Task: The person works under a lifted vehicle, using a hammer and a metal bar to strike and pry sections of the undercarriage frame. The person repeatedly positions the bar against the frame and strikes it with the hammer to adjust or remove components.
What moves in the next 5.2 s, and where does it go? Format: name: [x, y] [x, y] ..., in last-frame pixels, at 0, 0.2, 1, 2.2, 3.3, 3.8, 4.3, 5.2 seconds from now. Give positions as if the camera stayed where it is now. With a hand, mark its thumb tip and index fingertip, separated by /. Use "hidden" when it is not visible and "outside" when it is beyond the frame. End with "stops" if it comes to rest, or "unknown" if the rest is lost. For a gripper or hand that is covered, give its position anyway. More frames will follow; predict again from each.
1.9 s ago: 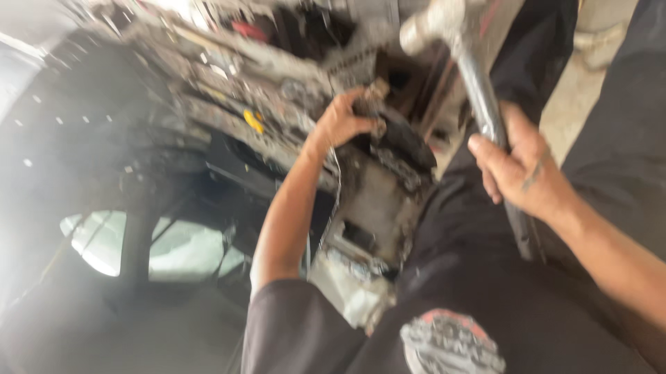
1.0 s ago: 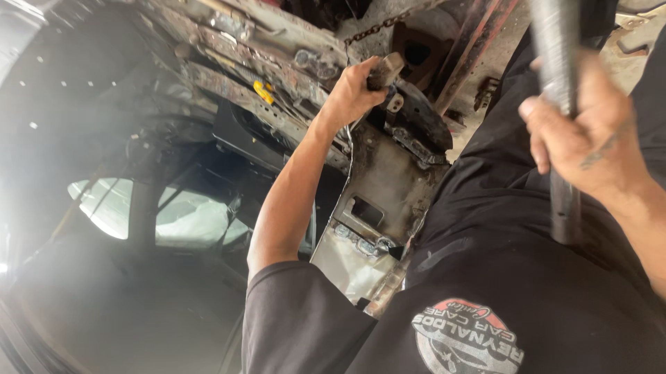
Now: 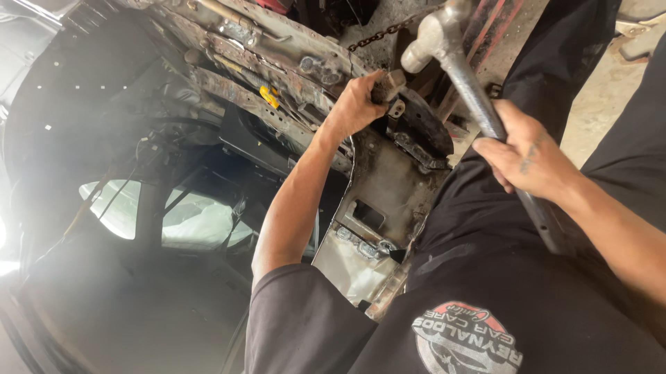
ball-peen hammer: [483, 112] [613, 79] [513, 101] [516, 113] [548, 106] [589, 117] outside [416, 86]
flat metal bar: [387, 86] [391, 85] [384, 85] [396, 99] [388, 75] [388, 72] [426, 79] [523, 146]
left hand: [383, 108]/[384, 72] [387, 106]/[388, 76] [385, 106]/[386, 77] [392, 118]/[394, 91] [387, 99]/[387, 73] [384, 95]/[382, 74] [424, 95]/[422, 74] [529, 165]/[520, 152]
right hand: [474, 144]/[476, 120] [582, 104]/[590, 72] [501, 136]/[505, 110] [505, 150]/[508, 124] [531, 141]/[534, 115] [529, 108]/[535, 84] [646, 99]/[657, 64] [429, 118]/[425, 73]

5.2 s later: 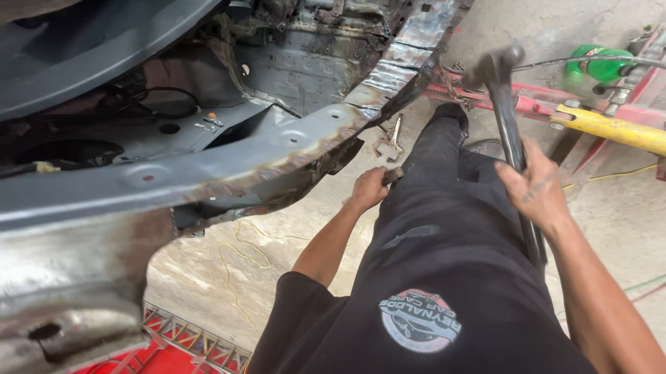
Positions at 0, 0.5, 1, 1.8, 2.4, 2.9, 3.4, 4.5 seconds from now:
ball-peen hammer: [512, 145] [501, 85] [530, 44] outside outside outside outside outside
flat metal bar: [392, 176] [385, 179] [398, 199] [487, 130] [526, 38] outside hidden outside
left hand: [383, 186]/[386, 175] [389, 185]/[387, 175] [414, 185]/[402, 163] [506, 134]/[483, 134] [540, 34]/[501, 38] outside outside [422, 119]/[410, 139]
right hand: [500, 167]/[515, 145] [496, 114]/[506, 89] [526, 76]/[528, 44] outside outside outside outside outside

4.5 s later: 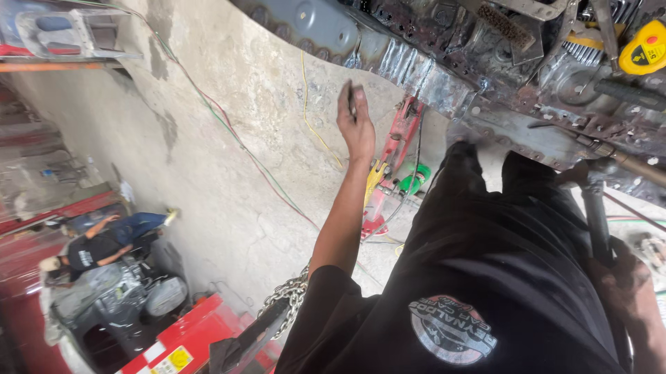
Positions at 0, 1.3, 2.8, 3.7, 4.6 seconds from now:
ball-peen hammer: [599, 239] [570, 210] [538, 179] [609, 235] [594, 215]
left hand: [360, 95]/[349, 82] [392, 87]/[403, 94] [333, 65]/[331, 56] [548, 55]/[509, 41] [449, 148]/[460, 138]
right hand: [590, 261]/[608, 241] [559, 238]/[575, 222] [535, 208]/[549, 184] [594, 255]/[613, 233] [577, 237]/[590, 235]

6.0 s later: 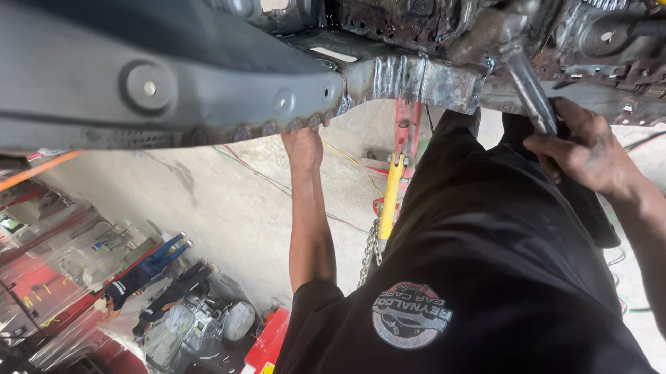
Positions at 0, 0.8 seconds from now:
ball-peen hammer: [536, 104] [471, 88]
left hand: [304, 102]/[306, 95] [309, 125]/[306, 111]
right hand: [534, 142]/[547, 137] [455, 96]/[458, 81]

